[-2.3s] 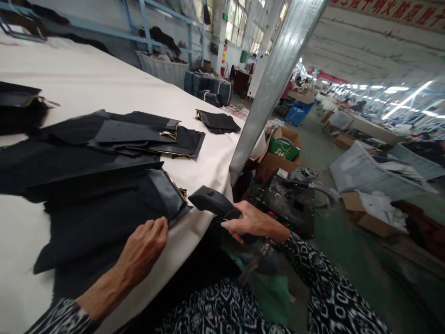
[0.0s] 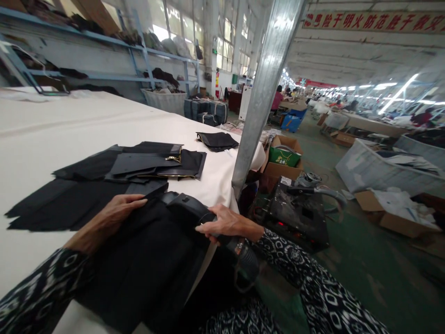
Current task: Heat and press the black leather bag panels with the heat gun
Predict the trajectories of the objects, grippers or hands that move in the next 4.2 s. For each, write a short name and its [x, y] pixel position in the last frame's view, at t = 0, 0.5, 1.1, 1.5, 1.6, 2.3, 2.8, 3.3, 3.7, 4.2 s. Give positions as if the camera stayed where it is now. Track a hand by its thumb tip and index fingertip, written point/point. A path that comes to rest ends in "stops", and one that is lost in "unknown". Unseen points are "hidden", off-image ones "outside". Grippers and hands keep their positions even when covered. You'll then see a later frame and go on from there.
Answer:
black heat gun with hose: [198, 212] [190, 200] [193, 204] [218, 190] [224, 190] [235, 220] [224, 219] [200, 219] [195, 217] [196, 208]
black zippered bag panel: [139, 275] [156, 275] [159, 291] [129, 247] [117, 216] [129, 247] [122, 242] [91, 255] [72, 266] [81, 265]
right hand: [194, 232]/[205, 232] [179, 213]/[191, 217] [183, 217]/[195, 222] [212, 206]/[218, 209] [217, 206]/[224, 209] [231, 238]/[239, 239] [222, 238]/[232, 241] [192, 229]/[206, 231] [191, 233]/[208, 232] [189, 224]/[204, 226]

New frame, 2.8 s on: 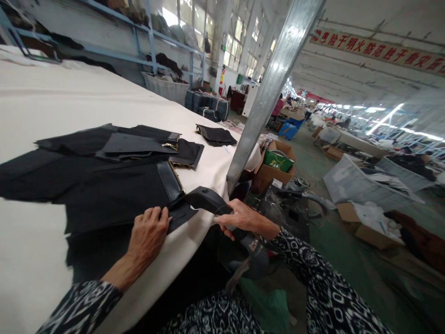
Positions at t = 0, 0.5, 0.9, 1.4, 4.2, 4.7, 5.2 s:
black heat gun with hose: [218, 206] [194, 205] [188, 203] [191, 193] [202, 196] [233, 182] [236, 199]
black zippered bag panel: [118, 212] [123, 211] [132, 199] [127, 208] [167, 250] [160, 227] [155, 209]
left hand: [168, 217]/[166, 210] [167, 218]/[167, 215] [166, 219]/[165, 218] [164, 221]/[166, 219] [158, 194]/[163, 188] unknown
right hand: [214, 223]/[223, 227] [185, 213]/[198, 217] [183, 217]/[199, 220] [183, 207]/[197, 212] [193, 212]/[205, 216] [225, 200]/[233, 204] [229, 216]/[236, 219]

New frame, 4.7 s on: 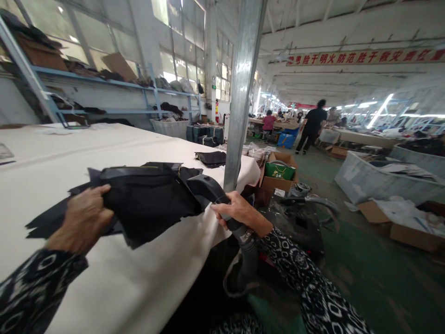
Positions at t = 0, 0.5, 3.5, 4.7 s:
black heat gun with hose: [216, 194] [226, 209] [204, 190] [225, 209]
black zippered bag panel: [163, 247] [159, 232] hidden [155, 220]
right hand: [210, 209]/[218, 212] [220, 225]/[228, 229] [191, 202]/[200, 204] [220, 223]/[227, 226]

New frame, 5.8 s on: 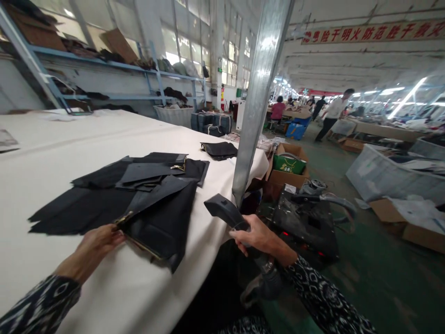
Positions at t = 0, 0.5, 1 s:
black heat gun with hose: [234, 217] [212, 220] [200, 223]
right hand: [231, 234]/[236, 235] [210, 240]/[216, 240] [199, 243]/[203, 240]

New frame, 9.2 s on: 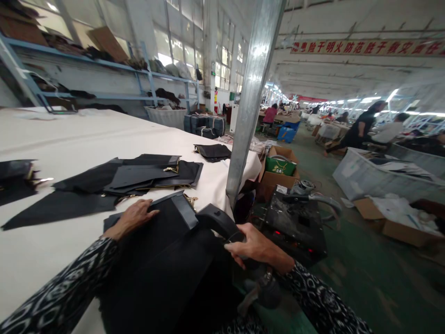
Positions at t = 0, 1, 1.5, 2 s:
black heat gun with hose: [228, 228] [205, 221] [202, 211] [208, 219]
black zippered bag panel: [160, 264] [165, 273] [169, 279] [173, 288]
right hand: [224, 248]/[230, 249] [200, 239]/[209, 238] [195, 225]/[204, 228] [201, 236]/[210, 238]

